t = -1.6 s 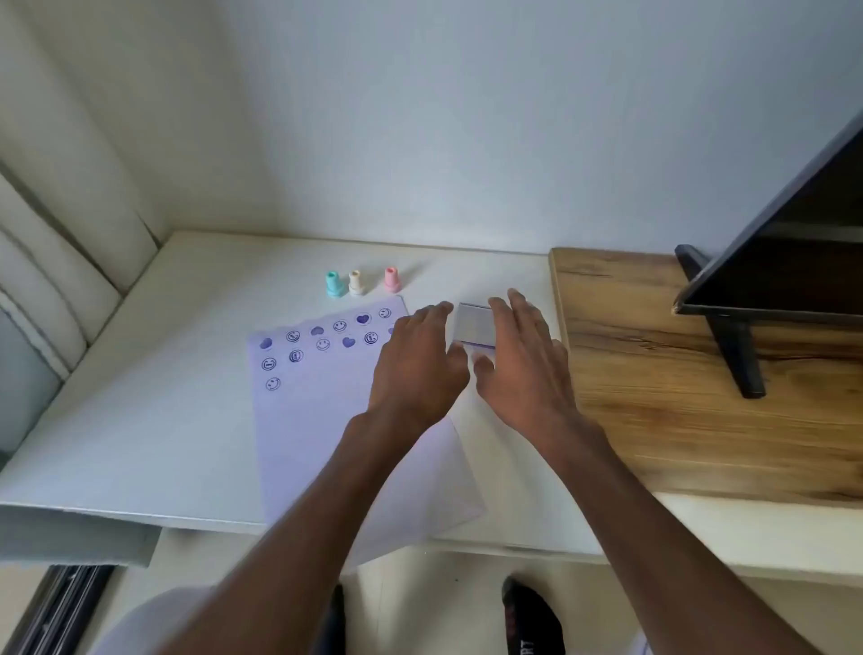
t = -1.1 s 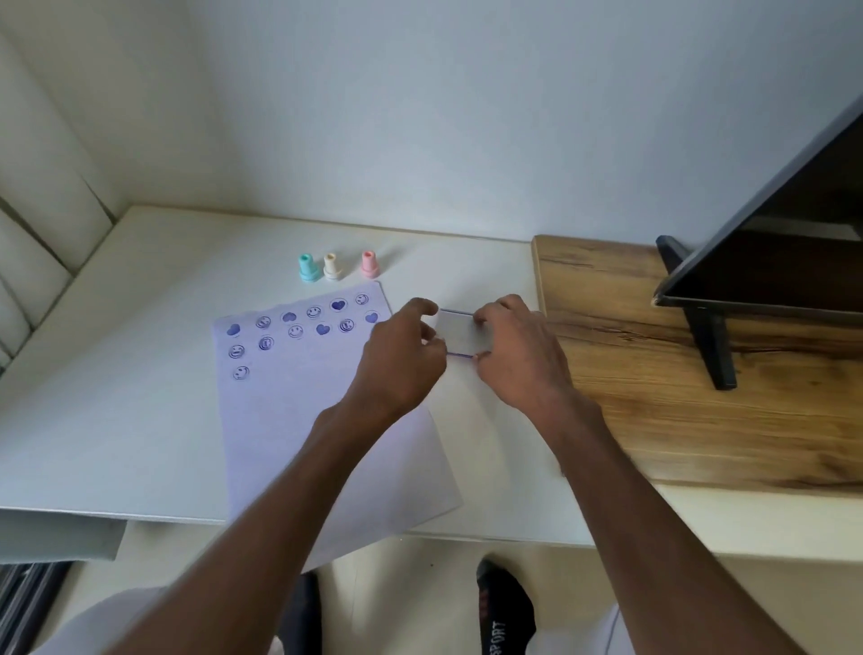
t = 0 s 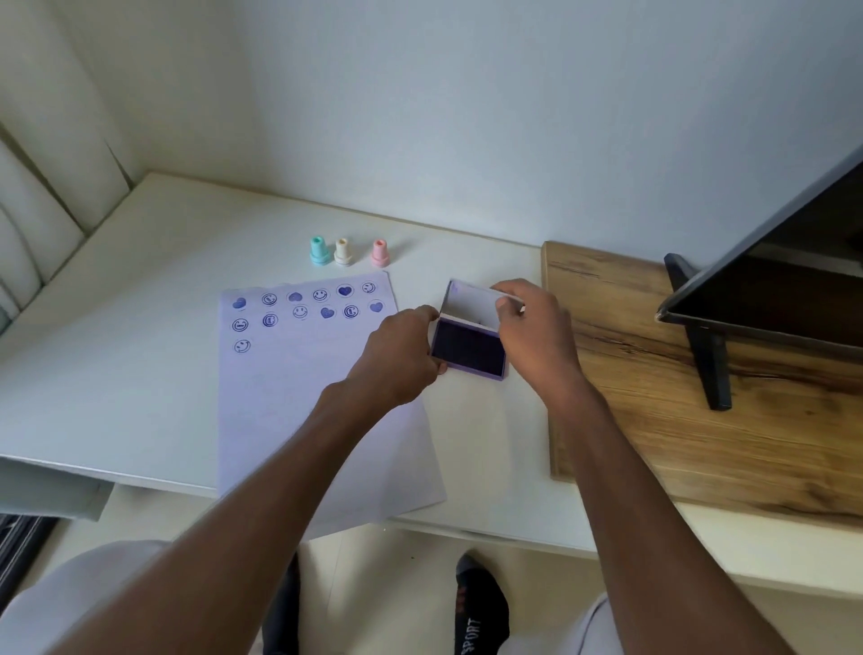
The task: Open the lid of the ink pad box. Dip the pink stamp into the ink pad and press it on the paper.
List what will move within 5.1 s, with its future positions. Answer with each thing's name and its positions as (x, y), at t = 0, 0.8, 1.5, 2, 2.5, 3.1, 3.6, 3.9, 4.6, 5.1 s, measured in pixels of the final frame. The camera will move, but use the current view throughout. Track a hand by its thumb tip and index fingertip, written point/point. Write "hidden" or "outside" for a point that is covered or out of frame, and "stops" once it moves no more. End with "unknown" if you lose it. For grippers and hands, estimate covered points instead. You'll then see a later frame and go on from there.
purple ink pad box with hinged lid: (472, 339) (463, 344) (451, 339) stops
pink stamp: (380, 251) (380, 251) (380, 251) (403, 261) (456, 291) (455, 282) (459, 284) (478, 319) (454, 350) (453, 345)
pink stamp cap with yellow sticker: hidden hidden hidden (394, 260) (447, 282) (444, 275) (420, 269) (420, 295) (421, 339) (419, 339)
left hand: (440, 364)/(439, 324) (420, 341)/(415, 302) (375, 383)/(360, 308) (371, 337)/(380, 307) (438, 274)/(455, 282) (446, 294)/(445, 272) (421, 289)/(423, 268) (423, 313)/(425, 295) (418, 351)/(421, 336) (416, 352)/(420, 342)
right hand: (509, 297)/(493, 288) (485, 296)/(482, 280) (378, 259)/(386, 225) (413, 254)/(413, 252) (461, 287)/(446, 297) (465, 264)/(447, 300) (468, 291)/(461, 283) (472, 324)/(485, 308) (448, 347)/(457, 328) (455, 337)/(457, 315)

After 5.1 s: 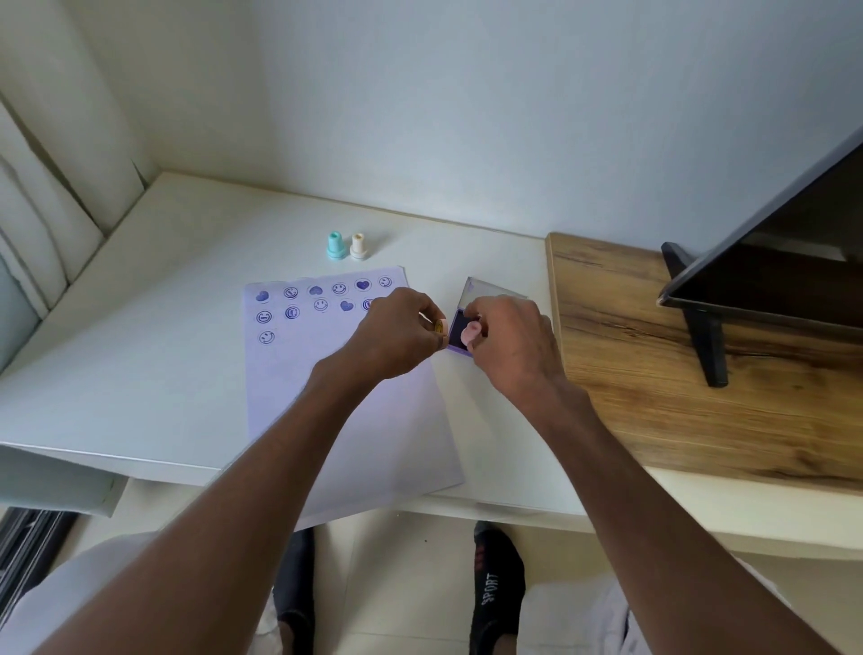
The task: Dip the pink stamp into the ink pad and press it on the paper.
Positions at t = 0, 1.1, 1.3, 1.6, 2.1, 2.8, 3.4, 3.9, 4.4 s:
pink stamp: (472, 332) (468, 334) (470, 337) (471, 338) (465, 335) (420, 286) (302, 313) (288, 321) (290, 324)
pink stamp cap with yellow sticker: (441, 327) (440, 330) (439, 329) (447, 329) (448, 336) (254, 233) hidden hidden hidden
left hand: (439, 339)/(441, 330) (443, 342)/(442, 328) (443, 344)/(441, 329) (446, 343)/(448, 328) (447, 350)/(447, 333) (265, 249)/(267, 215) (239, 359)/(227, 314) (275, 388)/(250, 311) (268, 387)/(245, 308)
right hand: (475, 324)/(475, 303) (467, 330)/(476, 316) (470, 338)/(477, 322) (471, 337)/(476, 323) (465, 339)/(469, 325) (418, 300)/(404, 293) (304, 308)/(300, 307) (290, 319)/(288, 315) (292, 323)/(296, 328)

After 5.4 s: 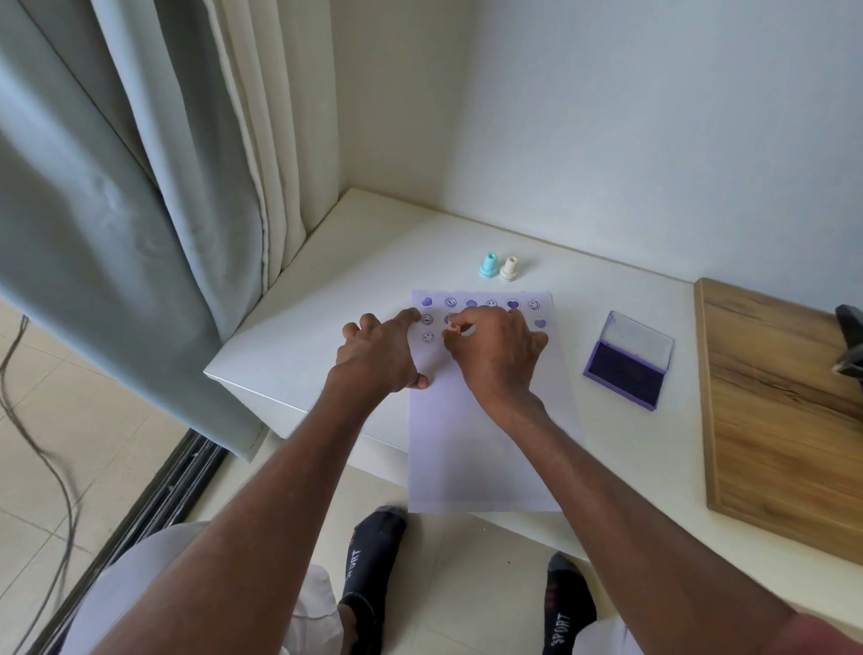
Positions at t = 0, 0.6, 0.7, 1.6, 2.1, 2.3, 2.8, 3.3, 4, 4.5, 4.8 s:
pink stamp: (454, 328) (474, 309) (493, 299) (605, 315) (558, 302) (552, 309) (550, 308) (547, 312) (545, 305) (588, 297) (582, 281)
pink stamp cap with yellow sticker: hidden hidden hidden (507, 316) (533, 300) (529, 306) (535, 309) (533, 312) (560, 302) (577, 295) hidden
left hand: (428, 381)/(413, 311) (433, 383)/(414, 315) (438, 376)/(417, 313) (504, 323)/(523, 312) (535, 299)/(528, 311) (532, 300)/(532, 309) (526, 308)/(524, 308) (528, 303)/(524, 313) (547, 295)/(533, 303) (548, 363)/(531, 336) (534, 399)/(517, 333)
right hand: (457, 329)/(455, 324) (471, 309)/(476, 306) (495, 294)/(499, 302) (599, 309)/(592, 311) (566, 308)/(564, 294) (555, 307)/(553, 295) (552, 309)/(552, 290) (556, 313)/(552, 296) (548, 307)/(540, 300) (591, 299)/(596, 297) (580, 281)/(585, 279)

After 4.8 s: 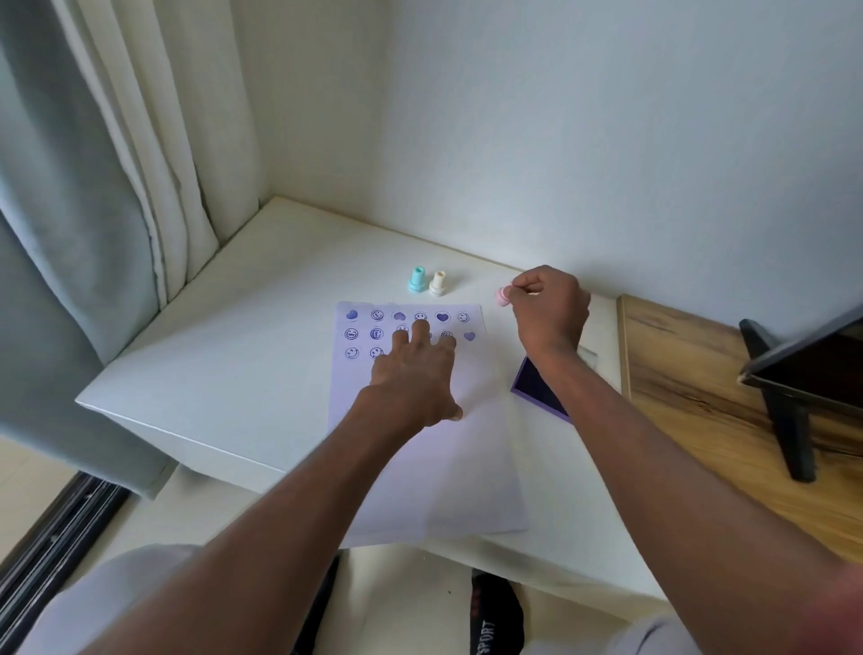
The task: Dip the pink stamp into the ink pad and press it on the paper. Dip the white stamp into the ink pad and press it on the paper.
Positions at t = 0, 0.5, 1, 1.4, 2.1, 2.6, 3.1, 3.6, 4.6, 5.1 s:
white stamp: (438, 282) (438, 282) (438, 282) (443, 279) (543, 331) (561, 329) (544, 320) (600, 318) (545, 381) (546, 380)
white stamp cap with orange sticker: hidden hidden hidden hidden (534, 327) (552, 326) (534, 315) (531, 334) (513, 377) (514, 380)
left hand: (458, 416)/(442, 348) (455, 413)/(440, 347) (417, 382)/(397, 326) (425, 362)/(394, 324) (542, 343)/(538, 320) (565, 332)/(557, 323) (539, 323)/(533, 314) (531, 333)/(530, 336) (513, 394)/(516, 381) (515, 402)/(516, 386)
right hand: (505, 295)/(509, 293) (506, 296)/(504, 291) (459, 277)/(464, 261) (448, 281)/(450, 280) (551, 338)/(542, 337) (569, 332)/(564, 332) (551, 323)/(546, 322) (599, 327)/(581, 325) (546, 377)/(553, 365) (543, 378)/(552, 368)

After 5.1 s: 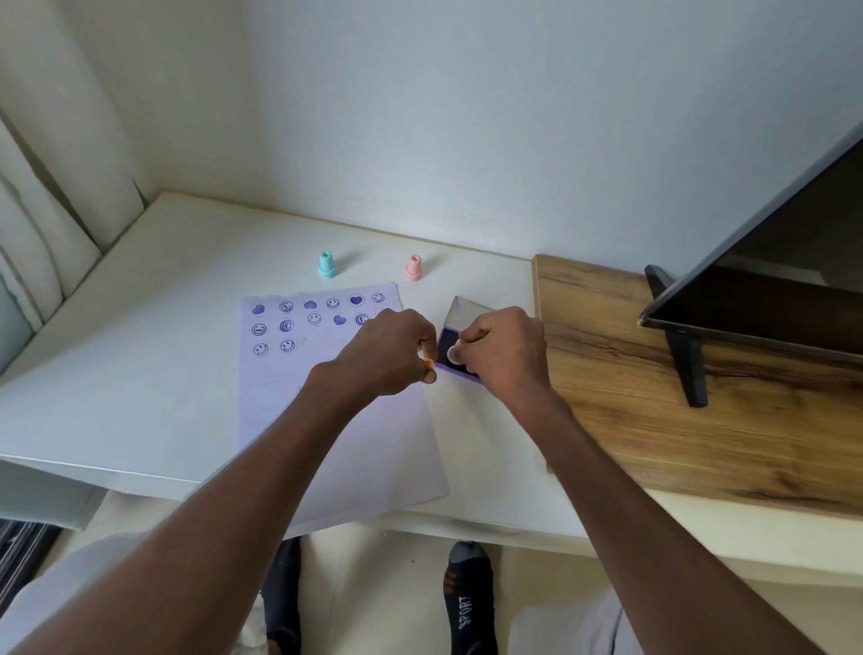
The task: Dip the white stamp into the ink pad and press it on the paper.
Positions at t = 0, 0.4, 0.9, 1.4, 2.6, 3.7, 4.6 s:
white stamp: (457, 352) (459, 353) (465, 343) (455, 265) (312, 334) (313, 341) (438, 266)
white stamp cap with orange sticker: (426, 357) (430, 359) (432, 334) hidden hidden hidden hidden
left hand: (429, 378)/(429, 362) (431, 376)/(434, 364) (422, 341)/(430, 328) (333, 360)/(330, 333) (237, 422)/(264, 359) (236, 425)/(261, 365) (361, 279)/(364, 282)
right hand: (453, 351)/(463, 340) (459, 345)/(468, 334) (469, 332)/(480, 328) (450, 276)/(438, 271) (311, 335)/(315, 331) (320, 341)/(314, 332) (429, 277)/(420, 280)

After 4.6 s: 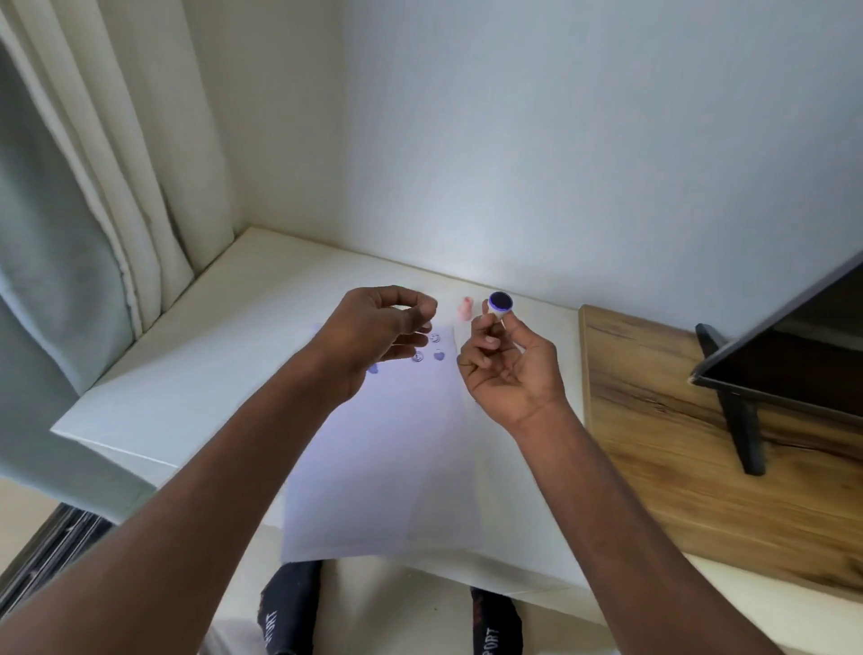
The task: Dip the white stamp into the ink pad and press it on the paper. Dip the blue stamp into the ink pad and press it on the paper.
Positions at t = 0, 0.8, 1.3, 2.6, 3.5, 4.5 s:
white stamp: (499, 305) (485, 309) (469, 315) (472, 328) (502, 310) (488, 314)
left hand: (429, 312)/(429, 314) (474, 326)/(473, 314) (459, 325)/(454, 317) (472, 331)/(463, 314) (448, 383)/(441, 352) (363, 386)/(345, 342)
right hand: (490, 314)/(481, 316) (495, 310)/(492, 307) (480, 316)/(479, 307) (474, 335)/(477, 335) (504, 316)/(495, 305) (397, 327)/(386, 299)

